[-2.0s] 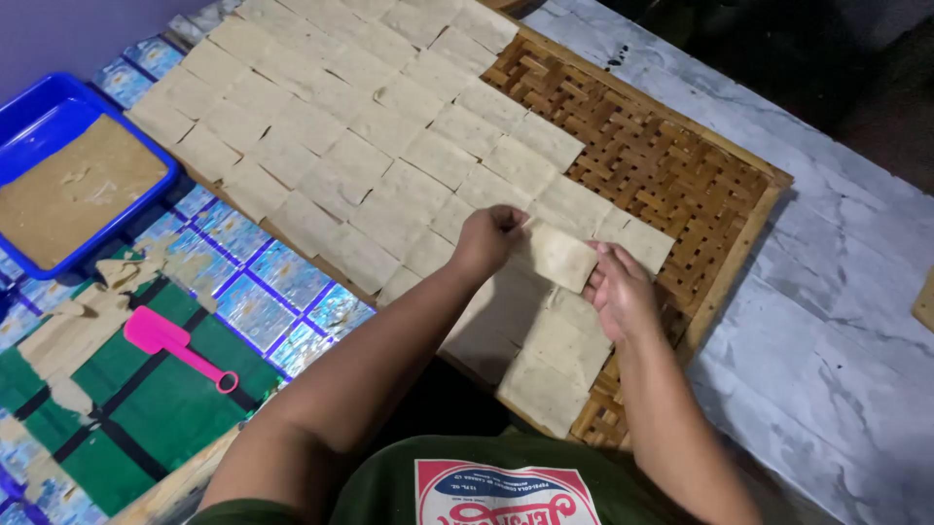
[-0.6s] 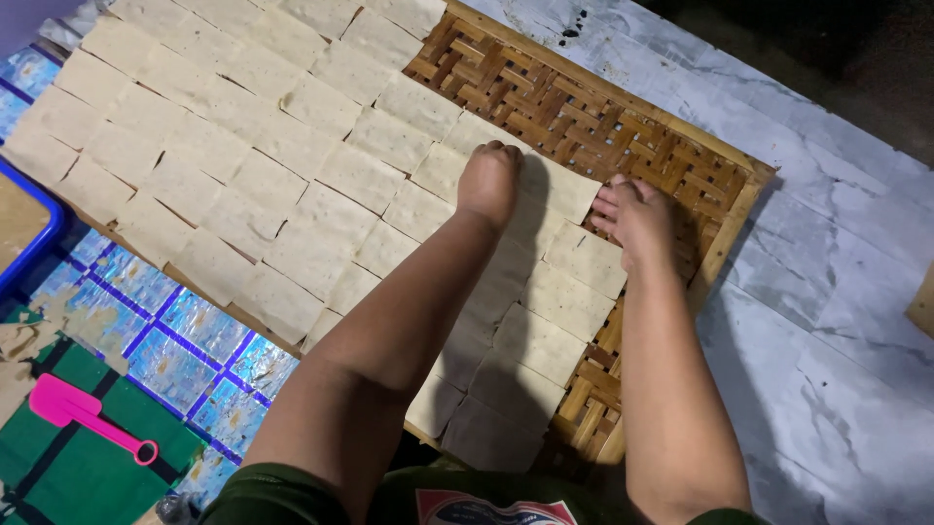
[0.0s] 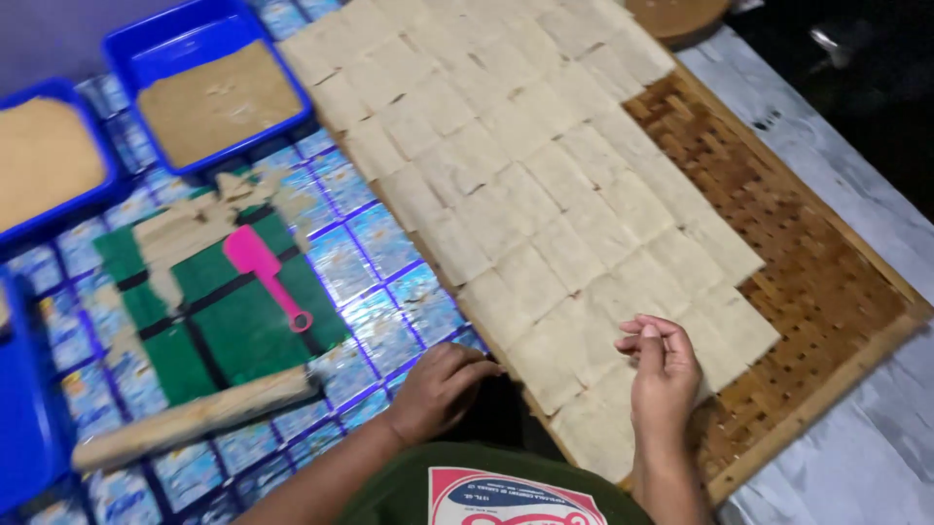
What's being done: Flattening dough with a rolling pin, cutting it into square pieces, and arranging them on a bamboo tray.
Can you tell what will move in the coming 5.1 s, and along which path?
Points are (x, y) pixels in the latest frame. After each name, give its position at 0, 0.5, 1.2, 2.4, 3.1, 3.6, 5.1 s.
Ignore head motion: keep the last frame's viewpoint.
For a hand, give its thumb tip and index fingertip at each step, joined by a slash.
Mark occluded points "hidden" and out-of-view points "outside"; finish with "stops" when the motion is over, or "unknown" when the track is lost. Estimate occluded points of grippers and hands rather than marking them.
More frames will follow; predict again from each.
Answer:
pink plastic spatula: (267, 276) (257, 277) (206, 311) (246, 178) (237, 189) (291, 205) (157, 215)
wooden rolling pin: (197, 417) (217, 419) (166, 385) (192, 373) (195, 372) (200, 369) (185, 376)
ragged sheet of dough: (182, 236) (182, 236) (182, 236) (182, 236) (213, 191) (224, 192) (215, 192)
left hand: (477, 391)/(497, 364) (209, 411)/(179, 394) (184, 395)/(170, 373) (192, 399)/(184, 378) stops
right hand: (650, 331)/(642, 321) (323, 323)/(313, 308) (269, 319)/(248, 305) (279, 197)/(280, 172) (279, 221)/(273, 185) (317, 225)/(319, 209) (217, 249)/(200, 213)

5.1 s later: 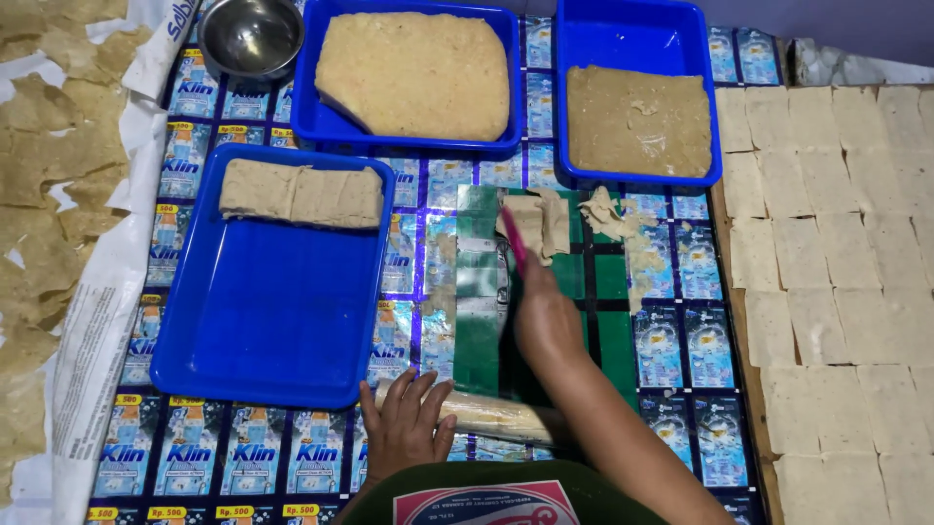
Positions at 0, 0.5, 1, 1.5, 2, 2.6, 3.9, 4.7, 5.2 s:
pink plastic spatula: (520, 251) (521, 238) (507, 244) (546, 240) (535, 239) (668, 268) (704, 288) stops
wooden rolling pin: (479, 414) (480, 414) (479, 409) (481, 414) (486, 420) (490, 425) (546, 223) (547, 237) (550, 269)
ragged sheet of dough: (536, 223) (533, 221) (537, 231) (543, 228) (545, 225) (559, 224) stops
left hand: (452, 415)/(445, 386) (451, 416)/(446, 387) (452, 420)/(444, 387) (451, 421)/(445, 389) (450, 422)/(444, 392) (459, 438)/(446, 392) (498, 196)/(488, 199) (524, 211)/(506, 191) (562, 222)/(579, 187)
right hand: (535, 294)/(534, 251) (528, 263)/(526, 256) (514, 277)/(520, 237) (552, 278)/(559, 235) (542, 267)/(528, 237) (676, 296)/(669, 265) (598, 193)/(605, 213) (565, 247)/(575, 205) (559, 310)/(597, 267)

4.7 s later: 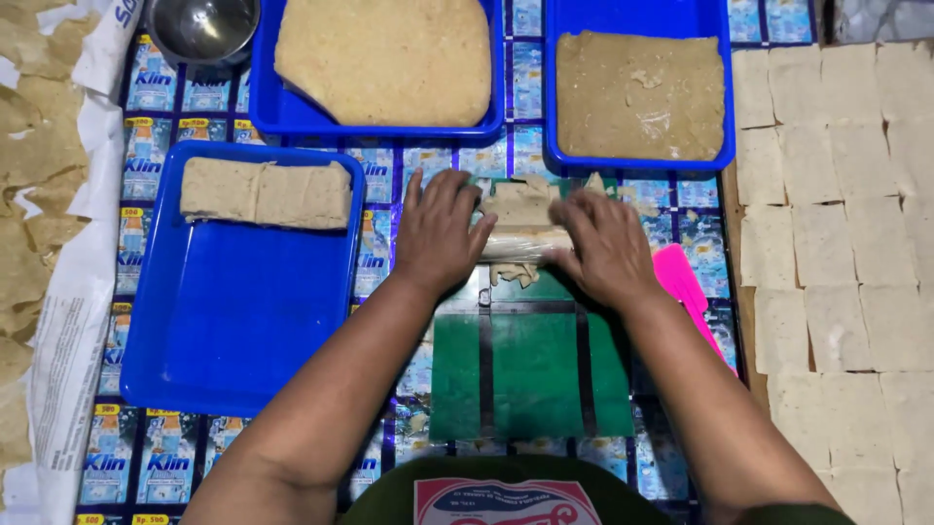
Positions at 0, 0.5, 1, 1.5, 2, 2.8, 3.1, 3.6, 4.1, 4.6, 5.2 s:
wooden rolling pin: (522, 244) (527, 278) (551, 257) (522, 236) (520, 242) (499, 244) (493, 264) (490, 329) (529, 334) (542, 313) (474, 296)
left hand: (496, 217)/(477, 193) (538, 228)/(557, 187) (595, 182)/(580, 140) (457, 200)/(471, 147) (475, 232)/(470, 192) (441, 192)/(439, 147) (438, 232)/(435, 188) (457, 343)/(455, 300) (529, 293)/(534, 259) (568, 247)/(557, 197) (429, 277)/(417, 240)
right hand: (542, 254)/(555, 206) (538, 321)/(579, 275) (585, 320)/(606, 289) (565, 187)/(574, 158) (572, 221)/(575, 175) (530, 185)/(543, 140) (526, 219)/(531, 179) (527, 362)/(526, 312) (551, 359)/(592, 318) (563, 357)/(589, 316) (513, 280)/(531, 238)

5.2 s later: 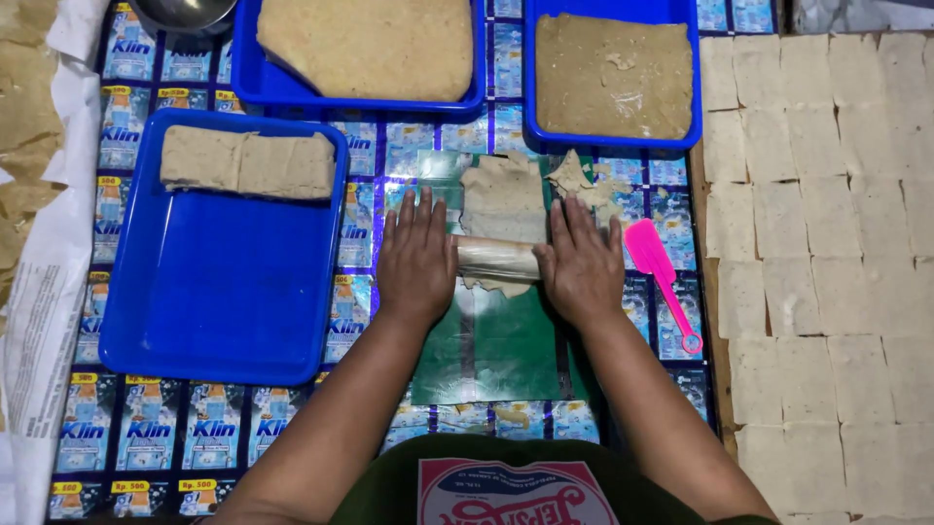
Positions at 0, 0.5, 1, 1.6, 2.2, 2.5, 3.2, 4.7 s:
pink plastic spatula: (663, 281) (663, 281) (663, 281) (663, 281) (663, 281) (663, 281) (663, 281) (641, 246)
wooden rolling pin: (498, 258) (499, 237) (497, 222) (494, 231) (499, 249) (496, 278) (501, 274) (473, 387)
left hand: (454, 238)/(443, 201) (450, 209)/(437, 174) (446, 190)/(432, 157) (446, 217)/(431, 178) (441, 188)/(423, 151) (446, 245)/(437, 211) (455, 291)/(453, 249) (414, 383)/(424, 345)
right hand: (538, 243)/(555, 203) (533, 206)/(554, 161) (538, 187)/(547, 138) (536, 220)/(538, 177) (541, 187)/(552, 145) (538, 249)/(542, 209) (550, 291)/(550, 246) (635, 263)/(636, 227)

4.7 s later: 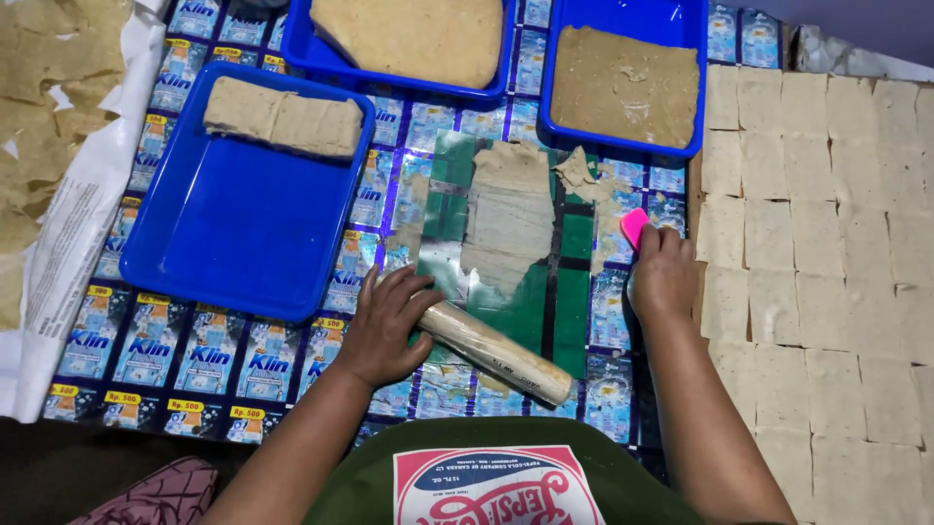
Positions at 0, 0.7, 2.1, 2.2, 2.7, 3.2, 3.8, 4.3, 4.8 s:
pink plastic spatula: (648, 255) (662, 262) (579, 245) (569, 244) (536, 246) (549, 340) (521, 345) (514, 308) (513, 271)
wooden rolling pin: (482, 344) (479, 344) (474, 339) (473, 339) (474, 344) (478, 373) (444, 405) (427, 385) (426, 383)
left hand: (425, 333)/(441, 297) (422, 334)/(442, 295) (417, 328)/(435, 288) (417, 327)/(434, 289) (417, 333)/(435, 295) (440, 363)/(450, 329) (427, 409)/(431, 369) (418, 402)/(424, 357) (422, 405)/(422, 360)
right hand: (644, 262)/(649, 228) (642, 245)/(650, 200) (547, 246)/(545, 244) (535, 246)/(535, 244) (498, 247)/(500, 240) (525, 320)/(539, 313) (506, 314)/(519, 310) (498, 272)/(513, 269) (500, 231)/(519, 230)

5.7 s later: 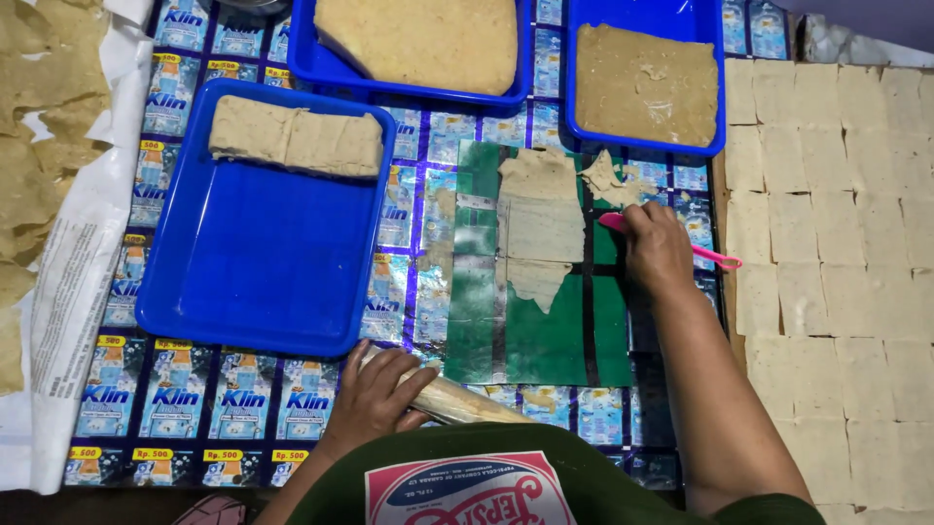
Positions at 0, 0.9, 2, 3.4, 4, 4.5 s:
pink plastic spatula: (664, 241) (655, 229) (595, 220) (590, 287) (632, 292) (604, 320)
wooden rolling pin: (450, 400) (454, 395) (452, 399) (459, 400) (459, 403) (468, 405)
right hand: (629, 227)/(627, 222) (621, 224)/(618, 219) (563, 215)/(561, 204) (585, 243)/(603, 243) (626, 253)/(637, 251) (599, 288)/(612, 289)

